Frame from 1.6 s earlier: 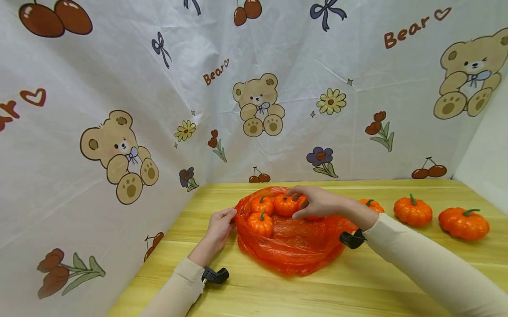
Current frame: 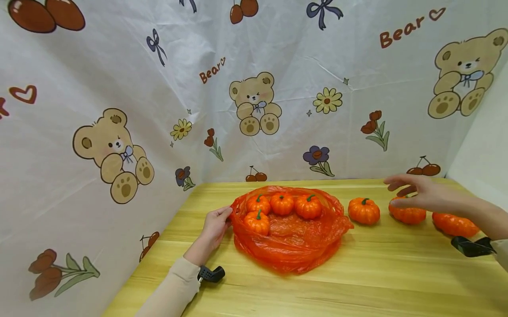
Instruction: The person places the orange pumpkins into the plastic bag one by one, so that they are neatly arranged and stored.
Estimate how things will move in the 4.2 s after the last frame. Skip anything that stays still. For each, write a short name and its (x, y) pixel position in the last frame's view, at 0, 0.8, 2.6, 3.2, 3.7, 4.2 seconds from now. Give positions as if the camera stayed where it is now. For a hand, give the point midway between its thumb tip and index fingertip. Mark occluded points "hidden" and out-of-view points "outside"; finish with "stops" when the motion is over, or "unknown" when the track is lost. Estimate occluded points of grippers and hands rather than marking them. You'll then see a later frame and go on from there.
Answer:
small orange pumpkin: (456, 224) (456, 224) (457, 223) (459, 223) (457, 215) (438, 206)
right hand: (391, 195) (431, 193) (445, 218) (447, 216) (444, 208) (427, 198)

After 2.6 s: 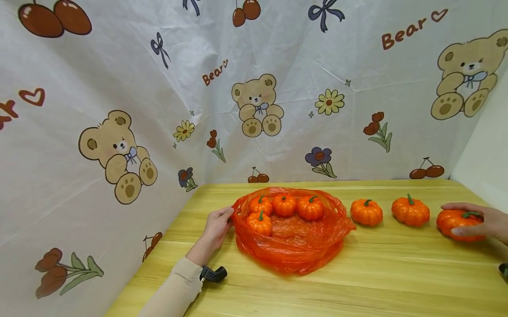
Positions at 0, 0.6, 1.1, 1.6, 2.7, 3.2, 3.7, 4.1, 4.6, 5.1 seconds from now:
small orange pumpkin: (460, 225) (462, 224) (460, 216) (441, 207) (377, 204) (352, 203) (328, 202) (313, 199) (298, 196) (286, 209)
right hand: (448, 219) (451, 218) (448, 210) (430, 199) (371, 198) (346, 201) (325, 201) (309, 197) (293, 198) (283, 211)

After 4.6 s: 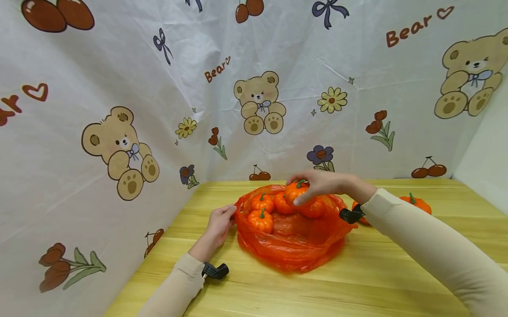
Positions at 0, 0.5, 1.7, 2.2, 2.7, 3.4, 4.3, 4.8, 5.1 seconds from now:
small orange pumpkin: (300, 195) (288, 207) (284, 221) stops
right hand: (295, 196) (284, 209) (281, 221) (283, 219) (292, 207) (328, 194) (377, 185) (400, 191) (404, 200)

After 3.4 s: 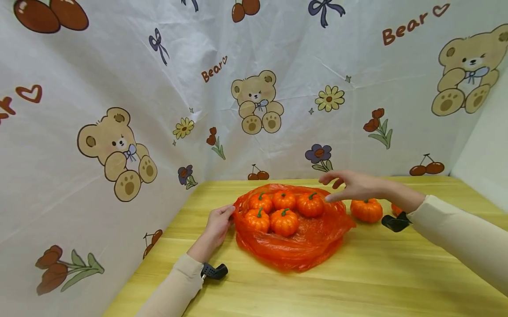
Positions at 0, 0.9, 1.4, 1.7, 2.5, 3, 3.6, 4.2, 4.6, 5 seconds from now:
small orange pumpkin: (399, 210) (399, 210) (399, 210) (399, 210) (407, 207) (403, 196) (381, 190) (354, 190) (333, 195) (316, 202)
right hand: (326, 193) (375, 183) (398, 189) (402, 198) (403, 205) (399, 194) (379, 191) (352, 192) (332, 200) (315, 205)

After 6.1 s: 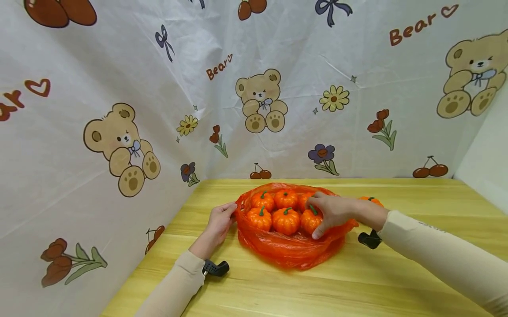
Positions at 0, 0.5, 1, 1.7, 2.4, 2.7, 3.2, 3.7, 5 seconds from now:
small orange pumpkin: (371, 203) (371, 203) (371, 203) (371, 203) (371, 203) (371, 203) (371, 207) (370, 193) (306, 203)
right hand: (313, 225) (314, 224) (321, 206) (350, 190) (370, 201) (366, 205) (365, 207) (364, 193) (303, 206)

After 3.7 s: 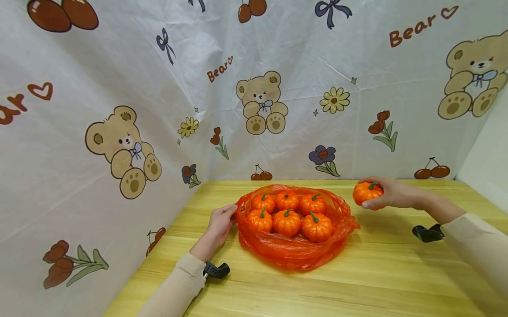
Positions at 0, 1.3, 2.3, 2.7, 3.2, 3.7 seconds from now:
small orange pumpkin: (368, 195) (305, 205) (289, 231) (288, 236) (288, 242) (289, 243)
right hand: (365, 195) (303, 207) (290, 234) (291, 240) (297, 242) (298, 242)

